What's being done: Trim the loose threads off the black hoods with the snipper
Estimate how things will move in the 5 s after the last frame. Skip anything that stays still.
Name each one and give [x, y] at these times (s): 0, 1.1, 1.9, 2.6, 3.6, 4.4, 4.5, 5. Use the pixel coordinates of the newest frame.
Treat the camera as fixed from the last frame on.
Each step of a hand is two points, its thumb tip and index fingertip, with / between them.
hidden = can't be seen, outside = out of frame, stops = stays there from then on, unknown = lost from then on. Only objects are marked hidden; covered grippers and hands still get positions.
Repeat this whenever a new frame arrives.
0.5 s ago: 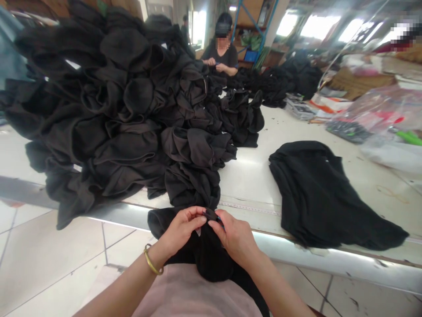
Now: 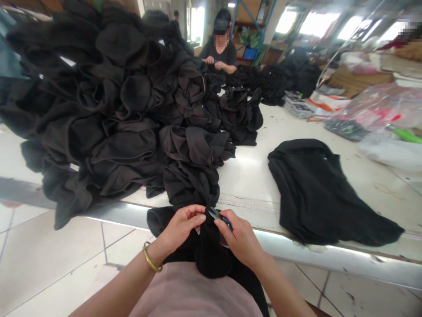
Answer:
blue-handled thread snipper: [220, 217] [215, 216] [237, 194] [302, 195] [243, 205] [237, 207] [238, 208] [240, 212]
black fabric hood: [198, 216] [198, 218] [207, 221] [231, 179] [221, 210] [220, 212] stops
left hand: [208, 216]/[211, 214] [209, 217]/[212, 215] [217, 242]/[221, 235] [192, 218]/[207, 218] [220, 190]/[220, 186] [220, 202]/[221, 201] [218, 202]/[221, 201] [217, 206]/[220, 209]
right hand: [218, 221]/[218, 220] [215, 222]/[216, 218] [229, 190]/[228, 182] [284, 191]/[291, 189] [240, 206]/[237, 199] [234, 208]/[231, 207] [235, 210]/[231, 208] [237, 213]/[233, 212]

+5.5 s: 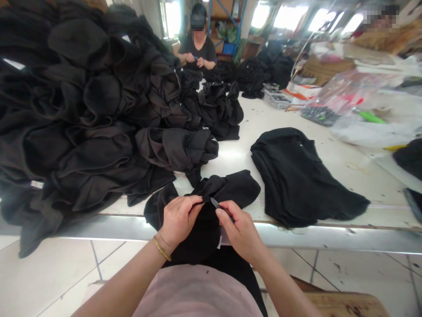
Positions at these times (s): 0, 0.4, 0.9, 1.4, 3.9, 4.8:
blue-handled thread snipper: [220, 208] [219, 209] [217, 208] [219, 199] [247, 212] [232, 230]
black fabric hood: [203, 213] [203, 213] [203, 214] [203, 215] [201, 226] [195, 217]
right hand: [218, 211]/[215, 210] [218, 211]/[214, 212] [215, 211]/[213, 210] [210, 202]/[215, 191] [224, 223]/[227, 216] [226, 236]/[227, 239]

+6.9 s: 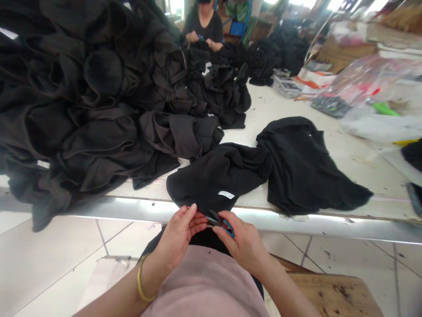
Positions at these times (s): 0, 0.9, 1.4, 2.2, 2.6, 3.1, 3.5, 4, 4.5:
blue-handled thread snipper: [222, 223] [218, 217] [230, 212] [232, 218] [227, 218] [230, 222] [231, 222] [237, 219] [239, 219]
black fabric hood: [214, 178] [214, 179] [221, 178] stops
left hand: [197, 204]/[197, 210] [200, 205]/[200, 210] [204, 207]/[203, 190] [212, 209]/[216, 200] [213, 213]/[218, 204] [214, 211]/[217, 202] [214, 211]/[217, 202] stops
right hand: [218, 227]/[218, 216] [214, 219]/[213, 218] [222, 211]/[224, 207] [227, 222]/[229, 217] [225, 222]/[229, 220] [227, 228]/[228, 221] [228, 225]/[229, 222] [231, 220]/[231, 217] [221, 224]/[223, 207]

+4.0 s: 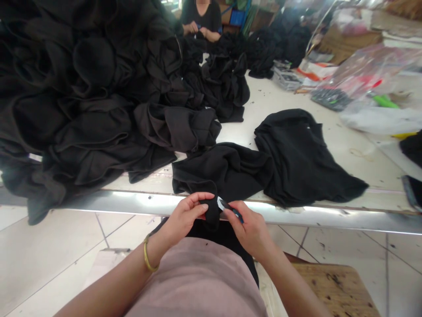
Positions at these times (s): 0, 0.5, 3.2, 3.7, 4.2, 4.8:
blue-handled thread snipper: [232, 210] [233, 210] hidden hidden [304, 174] [282, 191]
black fabric hood: [219, 176] [218, 173] [176, 206] [177, 215] [215, 202] [212, 191]
right hand: [226, 212]/[227, 209] [216, 215]/[218, 198] [131, 304]/[122, 295] [158, 300]/[142, 299] [284, 167]/[285, 174] [269, 183]/[267, 180]

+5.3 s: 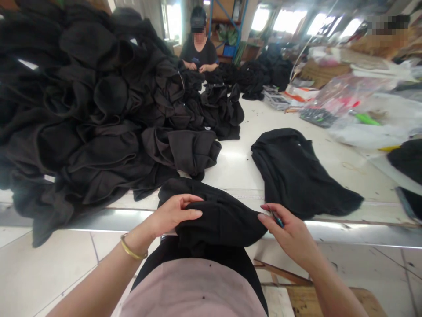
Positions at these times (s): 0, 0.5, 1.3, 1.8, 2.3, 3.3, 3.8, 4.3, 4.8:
blue-handled thread snipper: [276, 217] [231, 205] [252, 186] [223, 206] [218, 203] [269, 208] [308, 253] outside [264, 210]
black fabric hood: [212, 218] [206, 214] [216, 211] [206, 214] [205, 215] [217, 213] [240, 258] [261, 158] [220, 245]
left hand: [201, 214]/[204, 203] [203, 197]/[206, 184] [202, 213]/[204, 193] [207, 199]/[210, 195] [207, 199]/[211, 196] [187, 193]/[181, 190] [179, 132]/[181, 127] [179, 167]/[192, 164] [203, 202]/[198, 190]
right hand: [260, 214]/[260, 209] [230, 209]/[226, 196] [240, 190]/[243, 185] [221, 210]/[219, 197] [219, 208]/[220, 198] [263, 205]/[263, 209] [292, 195]/[290, 191] [382, 183]/[367, 177] [258, 211]/[259, 207]

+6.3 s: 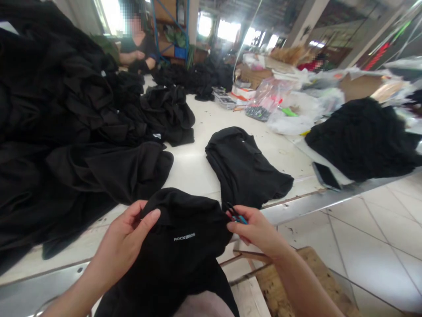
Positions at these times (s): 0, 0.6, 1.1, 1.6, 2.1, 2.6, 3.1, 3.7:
blue-handled thread snipper: [237, 216] [263, 142] [244, 142] [289, 174] [200, 208] [201, 191] [194, 198] [182, 216]
black fabric hood: [175, 251] [242, 177] [242, 178] [248, 171] [244, 169] stops
black fabric hood: [115, 172] [115, 172] [115, 172] [143, 177] [170, 199] [165, 212] [150, 209] [143, 213]
left hand: [159, 212]/[159, 213] [220, 135]/[218, 142] [217, 141]/[212, 141] [137, 169]/[136, 167] [133, 215]/[136, 200] [100, 222]/[120, 209] [118, 206]/[132, 191] [156, 221]/[155, 225]
right hand: [228, 221]/[227, 219] [261, 139]/[259, 137] [242, 144]/[243, 137] [280, 169]/[280, 165] [186, 208]/[189, 197] [190, 193]/[195, 185] [178, 206]/[185, 197] [176, 220]/[175, 212]

